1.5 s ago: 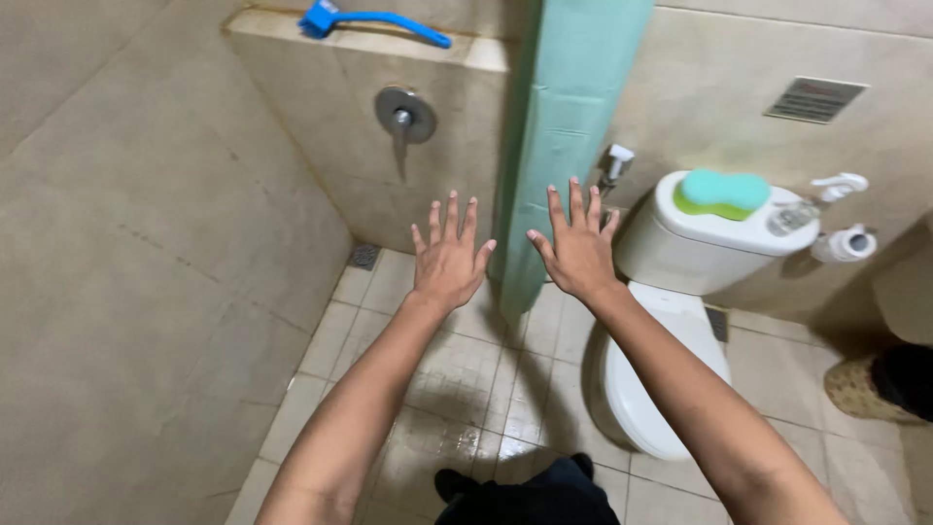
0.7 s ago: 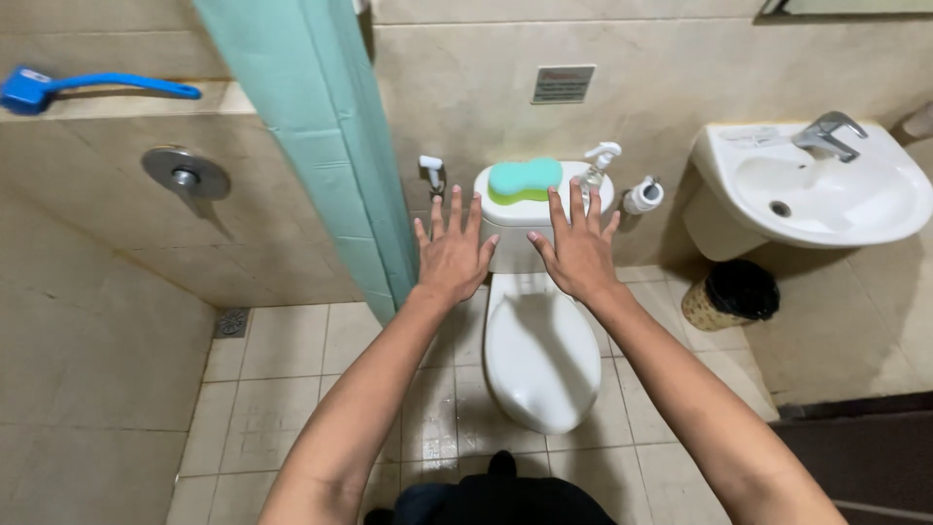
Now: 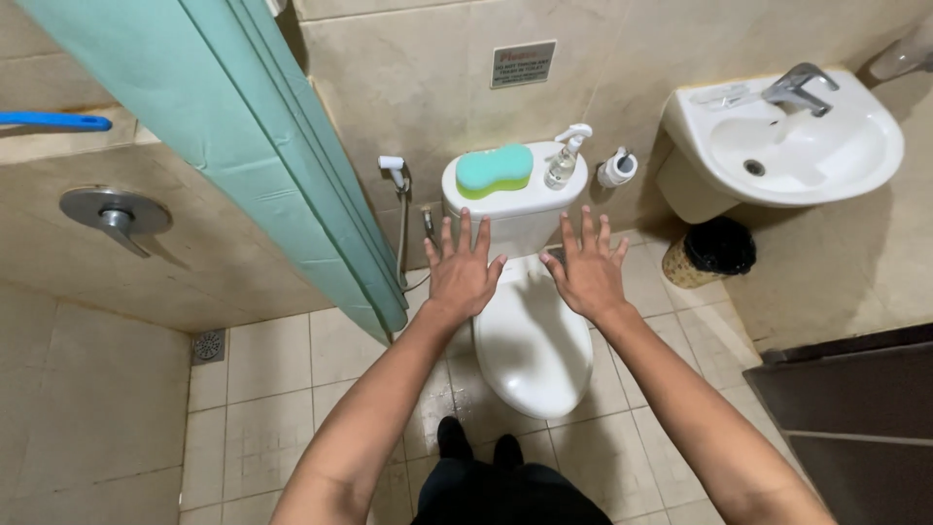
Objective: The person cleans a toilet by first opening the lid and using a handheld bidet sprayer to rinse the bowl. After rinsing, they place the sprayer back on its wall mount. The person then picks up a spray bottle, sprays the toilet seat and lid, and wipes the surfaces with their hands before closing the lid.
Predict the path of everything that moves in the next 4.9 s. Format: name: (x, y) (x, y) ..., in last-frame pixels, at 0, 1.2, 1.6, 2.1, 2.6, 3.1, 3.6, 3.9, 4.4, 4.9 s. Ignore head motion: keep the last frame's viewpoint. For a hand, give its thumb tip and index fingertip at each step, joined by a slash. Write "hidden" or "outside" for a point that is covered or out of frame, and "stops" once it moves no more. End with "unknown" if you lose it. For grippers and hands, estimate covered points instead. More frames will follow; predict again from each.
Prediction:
left hand: (503, 260)/(483, 217) (553, 308)/(523, 278) (551, 315)/(522, 282) (560, 343)/(531, 313) (533, 355)/(513, 331) (529, 367)/(510, 345) (512, 352)/(487, 340) (505, 351)/(488, 345) (513, 352)/(490, 339) (548, 403)/(540, 360)
right hand: (543, 258)/(566, 215) (572, 301)/(581, 261) (577, 303)/(589, 263) (580, 334)/(588, 297) (551, 351)/(559, 322) (544, 362)/(550, 335) (557, 344)/(580, 322) (561, 338)/(577, 320) (568, 331)/(583, 326) (568, 392)/(550, 363)

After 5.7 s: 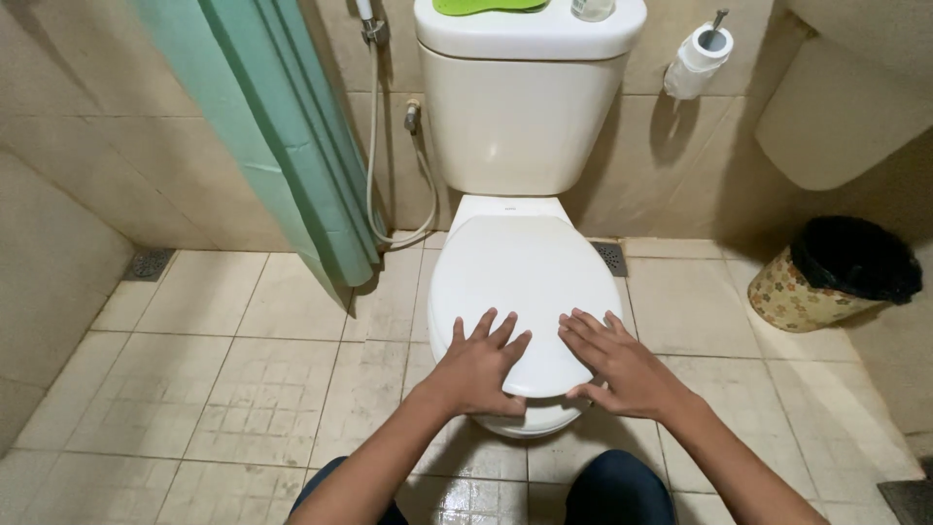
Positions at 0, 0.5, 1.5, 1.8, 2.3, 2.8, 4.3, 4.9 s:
white toilet lid: (523, 302) (531, 237) (547, 173) (547, 156) (534, 147) (539, 95) stops
left hand: (517, 408)/(524, 332) (548, 264)/(542, 217) (557, 127)/(510, 77) (565, 114)/(518, 75) (541, 68)/(489, 45) outside outside outside
right hand: (568, 398)/(561, 325) (587, 257)/(576, 222) (591, 124)/(592, 99) (582, 98)/(593, 86) (566, 107)/(572, 103) (562, 55)/(578, 31) outside outside

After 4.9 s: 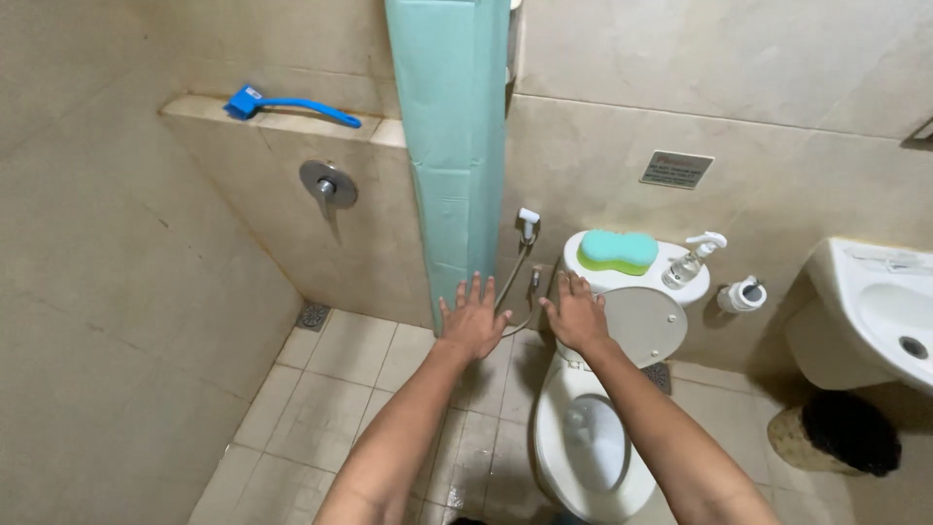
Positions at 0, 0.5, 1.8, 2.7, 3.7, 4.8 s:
white handheld bidet sprayer with hose: (528, 222) (528, 222) (528, 222) (530, 225) (557, 240) (682, 442)
left hand: (508, 314)/(487, 277) (530, 292)/(514, 261) (524, 273)/(516, 260) (518, 274)/(503, 254) (554, 304)/(556, 306) (584, 417)/(587, 383)
right hand: (544, 303)/(565, 274) (555, 280)/(575, 257) (517, 245)/(531, 236) (530, 231)/(533, 218) (540, 247)/(544, 249) (673, 454)/(681, 432)

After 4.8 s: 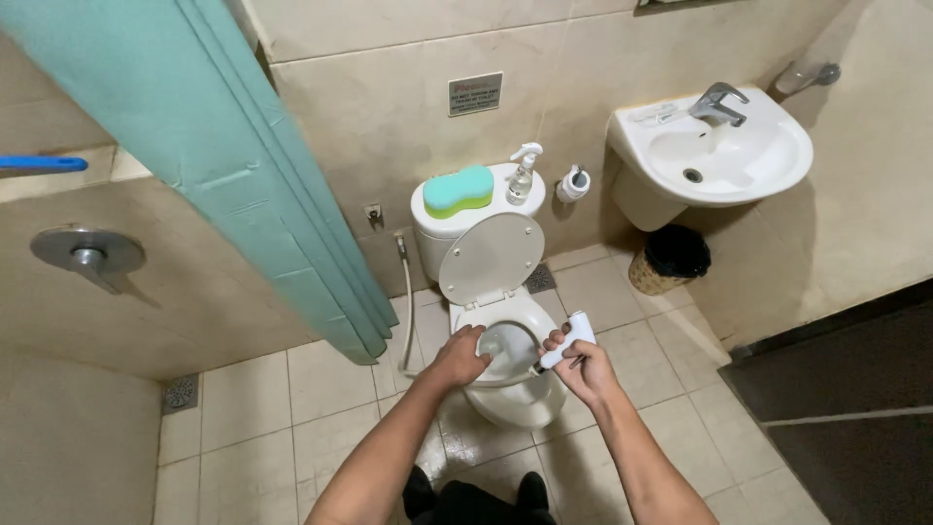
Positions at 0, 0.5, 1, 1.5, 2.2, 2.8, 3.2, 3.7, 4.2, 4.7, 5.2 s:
white handheld bidet sprayer with hose: (570, 338) (583, 353) (573, 378) (561, 372) (563, 383) (561, 378) (554, 350) (563, 339) (576, 387) (590, 394) (543, 376)
left hand: (490, 358)/(480, 325) (498, 367)/(487, 331) (511, 363)/(486, 346) (501, 384)/(479, 355) (496, 382)/(476, 352) (478, 398)/(453, 380) (437, 412)/(413, 397) (448, 415)/(426, 397) (467, 412)/(447, 390) (502, 412)/(483, 387) (438, 439)/(415, 422)
right hand: (567, 352)/(566, 330) (572, 348)/(573, 345) (563, 375)/(565, 387) (549, 375)/(556, 389) (552, 387)/(559, 401) (550, 381)/(557, 396) (543, 354)/(548, 367) (552, 340)/(555, 354) (565, 388)/(570, 403) (579, 393)/(582, 413) (540, 389)/(541, 387)

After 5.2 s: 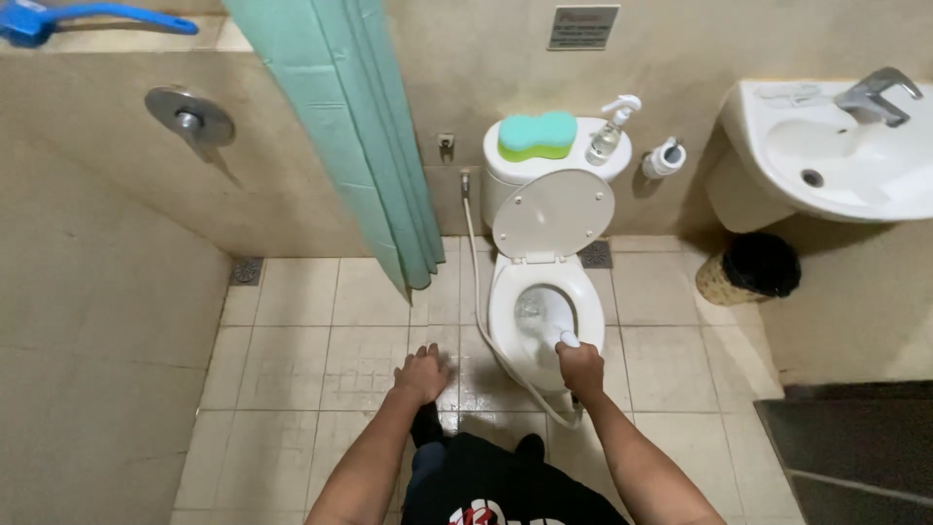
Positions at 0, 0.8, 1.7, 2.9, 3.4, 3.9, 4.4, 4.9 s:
white handheld bidet sprayer with hose: (569, 344) (608, 361) (580, 364) (581, 385) (598, 357) (625, 387) (587, 367) (576, 366)
left hand: (450, 369)/(433, 347) (513, 350)/(502, 319) (471, 337)/(457, 308) (496, 336)/(482, 305) (472, 335)/(459, 303) (529, 326)/(518, 290) (498, 330)/(483, 295) (456, 337)/(438, 306)
right hand: (562, 355)/(563, 354) (599, 358)/(604, 368) (568, 364)/(574, 375) (570, 387)/(574, 399) (588, 357)/(591, 369) (615, 385)/(614, 399) (577, 370)/(581, 378) (566, 369)/(572, 379)

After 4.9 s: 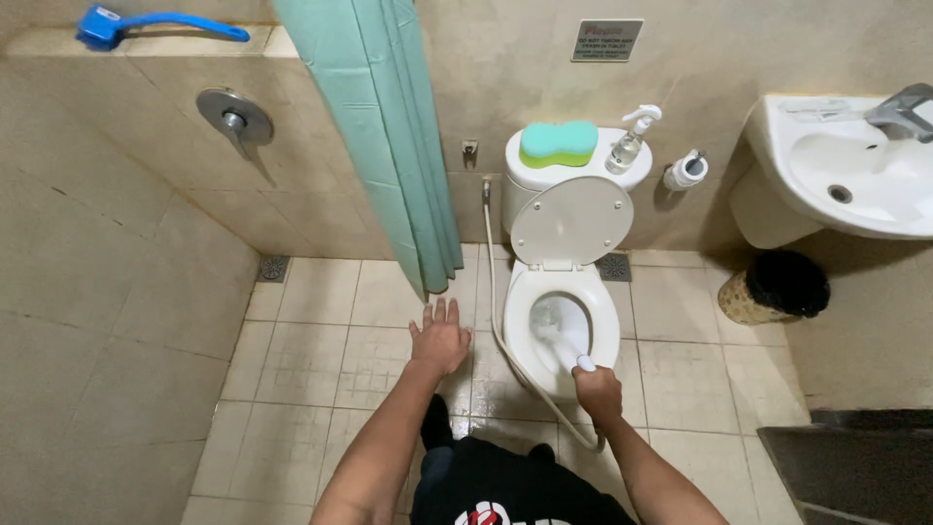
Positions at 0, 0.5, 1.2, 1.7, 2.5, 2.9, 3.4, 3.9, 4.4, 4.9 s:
white handheld bidet sprayer with hose: (586, 366) (612, 393) (596, 366) (599, 368) (608, 379) (613, 386) (607, 372) (594, 368) (586, 360) (580, 362)
left hand: (468, 331)/(451, 301) (527, 325)/(517, 290) (500, 316)/(486, 281) (490, 326)/(476, 291) (511, 331)/(499, 296) (515, 335)/(502, 300) (586, 416)/(576, 401) (575, 399)/(574, 415) (585, 414)/(573, 416) (583, 409)/(574, 416)
right hand: (577, 368)/(582, 379) (599, 391)/(604, 405) (585, 369)/(589, 377) (595, 354)/(585, 354) (634, 341)/(609, 368) (643, 351)/(616, 377) (643, 342)/(611, 366) (615, 331)/(595, 364) (578, 341)/(583, 353) (577, 343)/(586, 357)

